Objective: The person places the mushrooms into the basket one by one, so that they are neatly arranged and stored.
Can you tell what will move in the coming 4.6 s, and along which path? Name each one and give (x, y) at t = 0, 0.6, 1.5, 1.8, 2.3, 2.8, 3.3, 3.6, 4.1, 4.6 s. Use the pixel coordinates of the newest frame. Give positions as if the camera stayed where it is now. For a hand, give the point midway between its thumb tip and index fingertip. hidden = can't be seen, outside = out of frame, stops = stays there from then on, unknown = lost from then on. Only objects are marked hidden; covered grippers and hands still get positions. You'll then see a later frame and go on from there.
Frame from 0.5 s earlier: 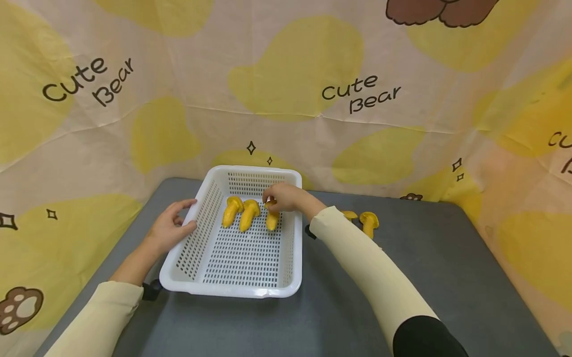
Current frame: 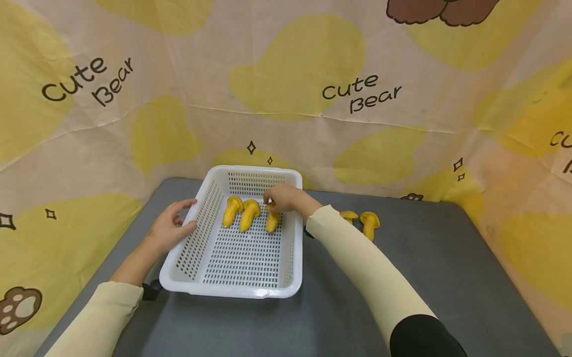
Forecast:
right hand: (263, 208) (263, 209) (261, 206) (259, 202) (270, 193) (286, 190) (303, 193) (307, 198) (312, 209) (312, 216)

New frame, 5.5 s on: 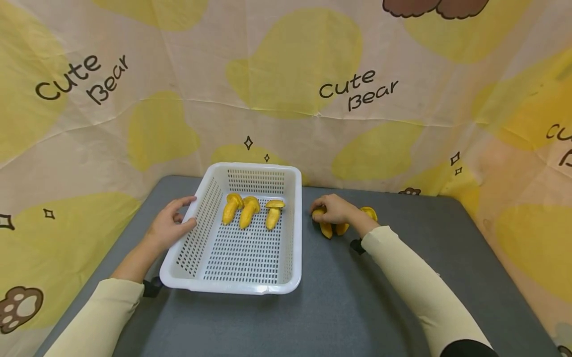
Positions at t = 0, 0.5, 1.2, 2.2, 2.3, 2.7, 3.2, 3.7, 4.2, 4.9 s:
yellow toy mushroom: (324, 224) (325, 223) (325, 219) (317, 210) (314, 210) (304, 210) (282, 210) (256, 214) (233, 215) (217, 218)
right hand: (309, 216) (310, 213) (312, 207) (305, 197) (303, 197) (291, 196) (269, 195) (242, 200) (221, 200) (207, 204)

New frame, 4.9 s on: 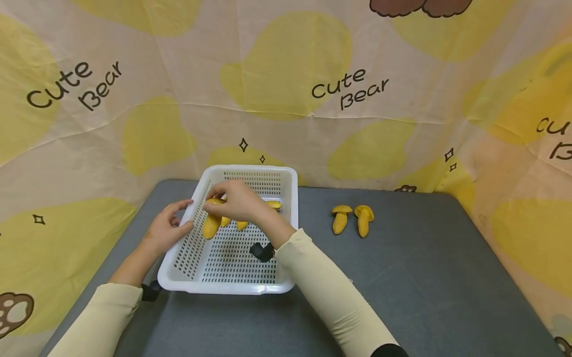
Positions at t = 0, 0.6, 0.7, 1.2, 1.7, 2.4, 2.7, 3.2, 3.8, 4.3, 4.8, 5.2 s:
yellow toy mushroom: (212, 220) (208, 228) (207, 229) (210, 237) (213, 244) (215, 251) stops
right hand: (201, 207) (198, 213) (198, 215) (203, 223) (205, 232) (207, 238) (207, 238) (209, 228) (200, 208) (215, 199) (244, 190) (264, 187)

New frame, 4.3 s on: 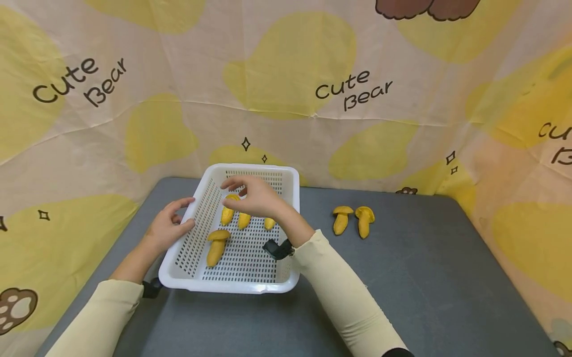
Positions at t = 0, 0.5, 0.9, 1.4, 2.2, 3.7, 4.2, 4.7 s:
right hand: (218, 197) (248, 188) (266, 186) (288, 184) (316, 191) (333, 213) (333, 212) (331, 208)

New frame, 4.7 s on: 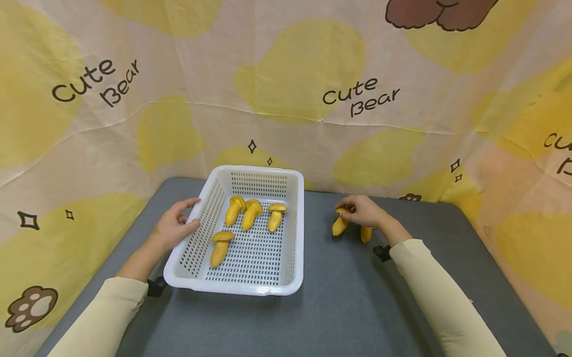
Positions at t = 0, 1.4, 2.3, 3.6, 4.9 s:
yellow toy mushroom: (341, 222) (313, 203) (271, 210) (240, 237) (245, 247)
right hand: (335, 212) (308, 192) (265, 197) (233, 222) (236, 236)

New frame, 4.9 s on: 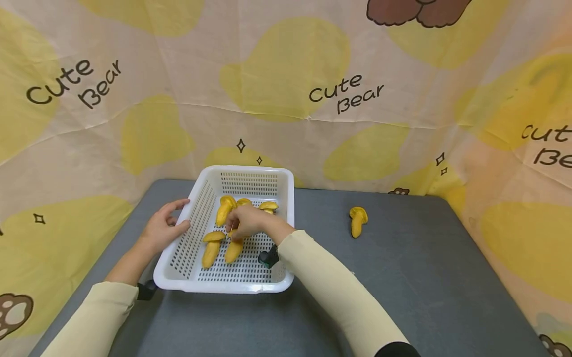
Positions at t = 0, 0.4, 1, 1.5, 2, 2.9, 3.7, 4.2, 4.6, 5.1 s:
right hand: (226, 237) (227, 238) (228, 240) (226, 236) (225, 228) (244, 210) (284, 198) (311, 197) (332, 198) (347, 205)

